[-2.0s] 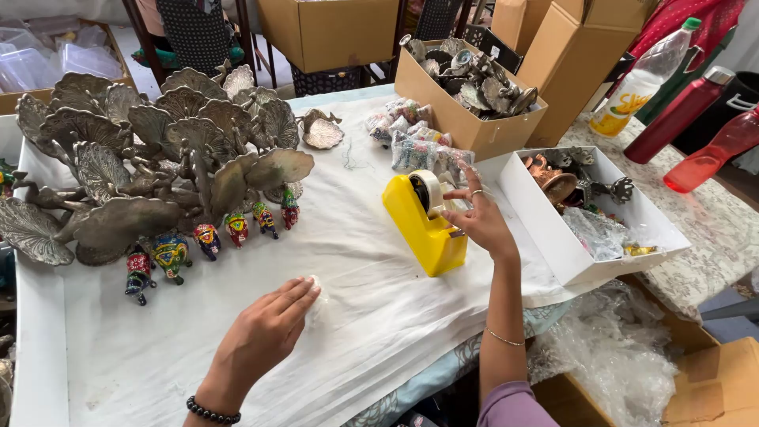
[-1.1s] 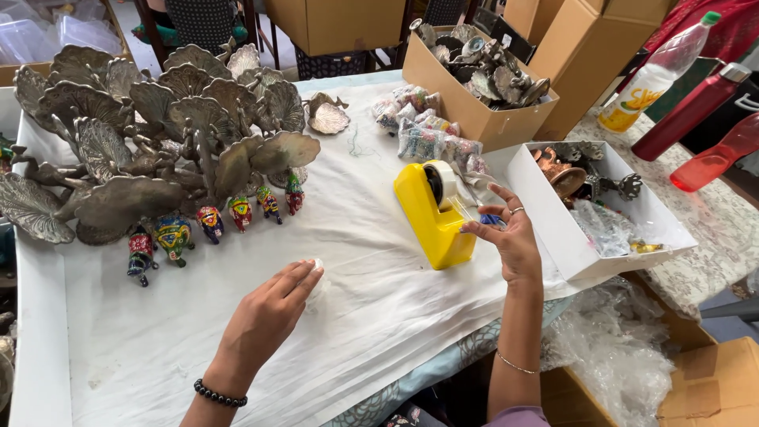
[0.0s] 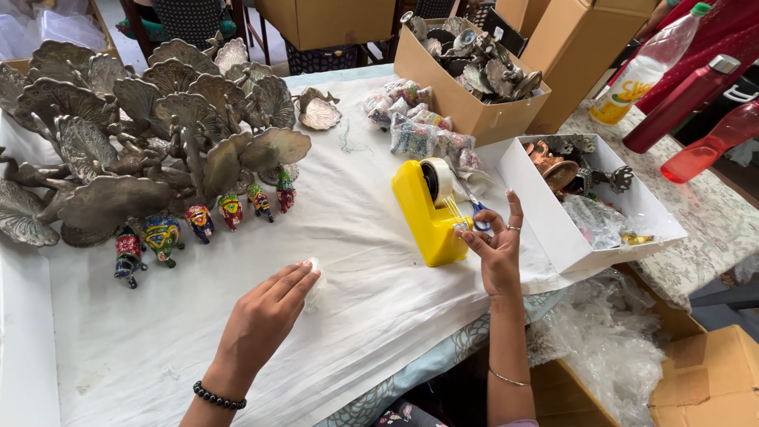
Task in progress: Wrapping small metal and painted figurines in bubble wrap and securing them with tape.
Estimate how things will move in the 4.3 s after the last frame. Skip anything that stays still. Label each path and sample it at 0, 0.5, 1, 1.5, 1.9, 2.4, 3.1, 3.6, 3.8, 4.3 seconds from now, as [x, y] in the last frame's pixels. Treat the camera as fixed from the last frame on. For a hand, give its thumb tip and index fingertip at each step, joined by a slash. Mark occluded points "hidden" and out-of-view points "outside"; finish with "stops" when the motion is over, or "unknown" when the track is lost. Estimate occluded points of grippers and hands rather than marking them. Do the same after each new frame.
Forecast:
small bubble-wrapped painted figurine: [312, 282] [314, 279] [308, 269] [310, 279] [313, 279] [315, 279] [328, 256] [326, 242] [308, 229] hidden
off-white cloth rag: [477, 180] [477, 180] [477, 180] [477, 180] [477, 180] [477, 180] [477, 180] [517, 155] [473, 138] [271, 237]
strip of clear tape: [457, 211] [465, 225] [459, 240] [333, 255] [336, 250] hidden hidden hidden hidden hidden
left hand: [302, 295]/[316, 270] [304, 297]/[317, 268] [304, 286]/[307, 265] [306, 286]/[305, 276] [311, 289]/[307, 284] [316, 283]/[313, 264] [322, 291]/[311, 257] [343, 272]/[352, 240] [307, 231]/[305, 215] [240, 247]/[279, 245]
right hand: [463, 235]/[509, 191] [458, 238]/[508, 196] [452, 256]/[504, 203] [332, 276]/[372, 230] [329, 271]/[368, 226] [318, 264]/[376, 228] [501, 147]/[523, 119] [523, 155]/[544, 140] [504, 142]/[545, 125] [272, 284]/[247, 268]

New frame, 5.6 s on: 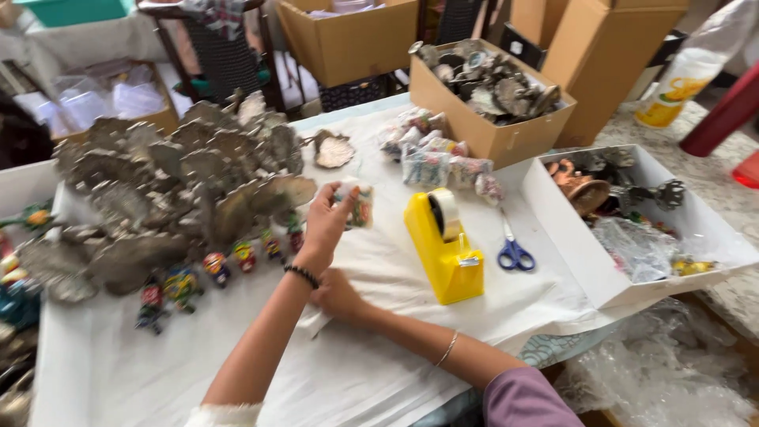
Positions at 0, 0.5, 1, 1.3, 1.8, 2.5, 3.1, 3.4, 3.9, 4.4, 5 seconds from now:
small bubble-wrapped painted figurine: [355, 205] [380, 172] [384, 176] [384, 169] stops
off-white cloth rag: [314, 320] hidden hidden hidden [314, 342] [490, 269] stops
dark blue and red painted elephant figurine: [151, 305] [151, 305] [151, 305] [151, 305] [151, 305] [151, 305] [82, 328] [225, 335] [274, 362] [279, 356] [279, 353]
clear bubble wrap sheet: [633, 248] [633, 248] [633, 248] [633, 248] [633, 248] [633, 248] [633, 248] [633, 248] [633, 248] [641, 236] [648, 226]
left hand: [354, 193]/[350, 189] [367, 158]/[361, 162] [370, 168]/[361, 163] [383, 177]/[361, 162] [311, 280]/[318, 269] [140, 330]/[98, 320] [64, 351]/[60, 340] [192, 347]/[180, 326] [253, 342]/[260, 325] [257, 338]/[264, 321] [253, 338]/[256, 330]
right hand: [306, 291]/[311, 293] [300, 303]/[296, 307] [290, 322]/[288, 315] [297, 312]/[295, 303] [309, 322]/[305, 316] [435, 194]/[434, 183] [278, 353]/[257, 331] [283, 352]/[265, 329] [288, 352]/[272, 331] [522, 241]/[516, 224] [677, 239]/[679, 241]

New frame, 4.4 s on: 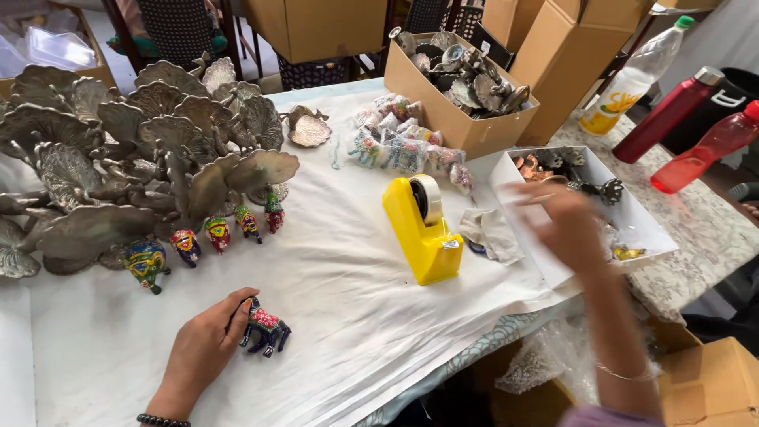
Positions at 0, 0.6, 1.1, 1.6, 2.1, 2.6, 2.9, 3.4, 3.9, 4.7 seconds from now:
clear bubble wrap sheet: [590, 221] [591, 211] [460, 235] [237, 275] [237, 263] [249, 274] [251, 269] [250, 272] [247, 276] [251, 244]
left hand: [247, 307]/[252, 291] [245, 307]/[245, 299] [260, 304]/[248, 315] [239, 280]/[246, 287] [251, 283]/[254, 280] [264, 300]/[257, 272] [262, 295]/[255, 273] [261, 297]/[254, 272] [263, 297]/[262, 286] [219, 275]/[224, 263]
right hand: [510, 213]/[506, 198] [614, 223]/[616, 224] [405, 202]/[402, 197] [273, 296]/[263, 290] [277, 280]/[272, 267] [271, 284]/[268, 266] [279, 276]/[277, 266] [327, 382]/[299, 404] [265, 295]/[259, 279] [316, 221]/[320, 207]

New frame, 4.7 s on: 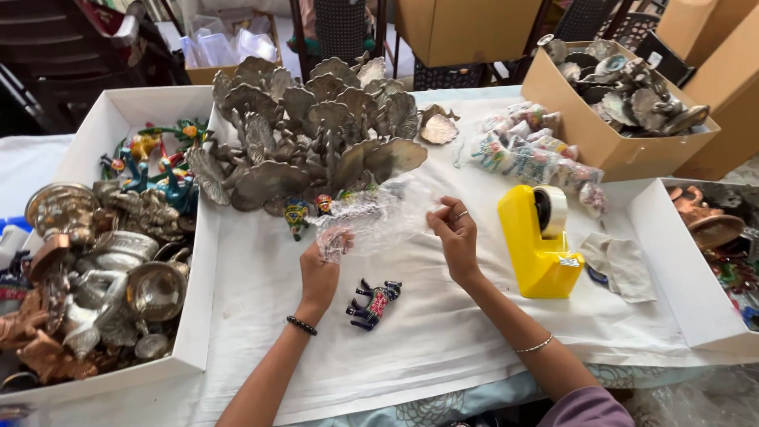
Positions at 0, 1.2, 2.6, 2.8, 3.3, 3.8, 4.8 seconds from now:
dark blue and red painted elephant figurine: [375, 305] [381, 308] [453, 219] [474, 224] [434, 211] [394, 233] [395, 273]
clear bubble wrap sheet: [370, 222] [347, 299] [368, 231] [391, 247] [393, 247] [397, 274] [382, 305]
left hand: [342, 242]/[348, 233] [335, 244]/[323, 228] [372, 275]/[374, 269] [372, 279]/[371, 276] [396, 271]/[403, 265] [408, 291]/[398, 283] [373, 319]/[354, 253]
right hand: [430, 214]/[436, 202] [387, 294]/[370, 290] [454, 219]/[455, 190] [478, 212]/[469, 203] [458, 198]/[445, 189] [416, 236]/[405, 215] [407, 282]/[397, 243]

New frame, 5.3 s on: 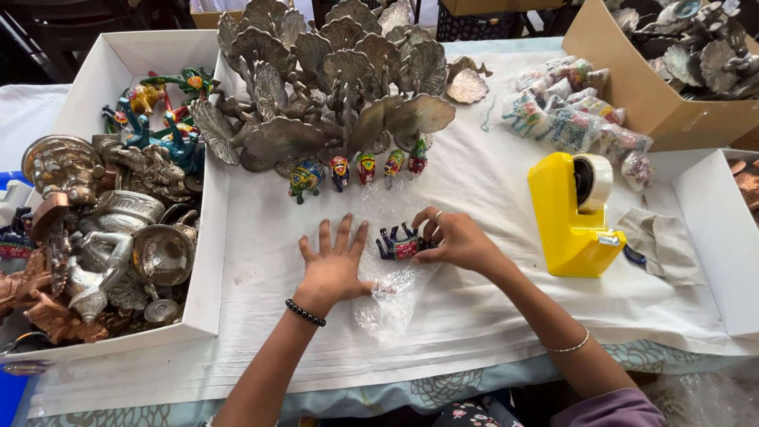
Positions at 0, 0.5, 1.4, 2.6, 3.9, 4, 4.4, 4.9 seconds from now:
clear bubble wrap sheet: [390, 282] [392, 287] [398, 286] [398, 291] [407, 228] [401, 228] stops
left hand: [376, 292]/[363, 224] [373, 288]/[368, 230] [394, 255]/[391, 232] [392, 264]/[380, 239] [396, 242]/[390, 223] [394, 242]/[388, 223] [374, 222]/[366, 221] [378, 217]/[361, 210]
right hand: [418, 264]/[416, 226] [431, 306]/[389, 269] [450, 295]/[409, 279] [443, 293]/[413, 273] [422, 212]/[432, 181] [410, 228]/[405, 202] [412, 219]/[421, 184] [415, 205]/[423, 172]

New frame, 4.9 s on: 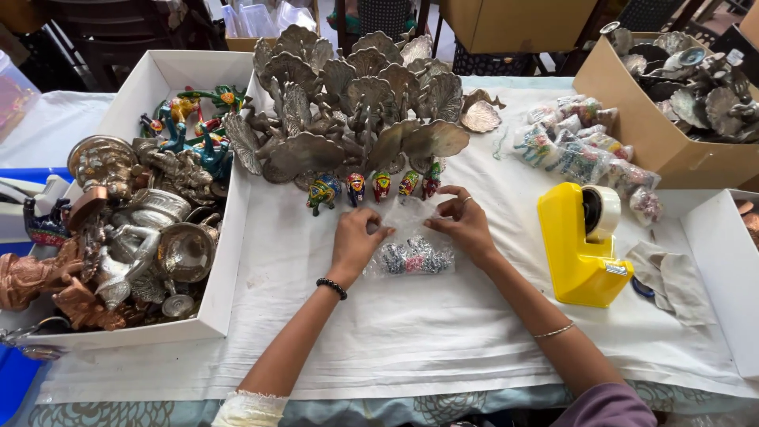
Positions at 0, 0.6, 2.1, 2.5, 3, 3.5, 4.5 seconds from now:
dark blue and red painted elephant figurine: [412, 260] [412, 260] [414, 262] [423, 266] stops
clear bubble wrap sheet: [409, 241] [412, 247] [415, 255] [431, 256] stops
left hand: [393, 231]/[376, 224] [379, 226]/[389, 223] [396, 253]/[402, 248] [418, 282]/[411, 253] [419, 285]/[414, 257] [420, 282]/[415, 257] [418, 278]/[414, 255]
right hand: [428, 223]/[438, 192] [445, 225]/[428, 215] [441, 247]/[415, 233] [637, 248]/[655, 224] [615, 247]/[672, 215] [610, 246]/[684, 202] [629, 267]/[702, 253]

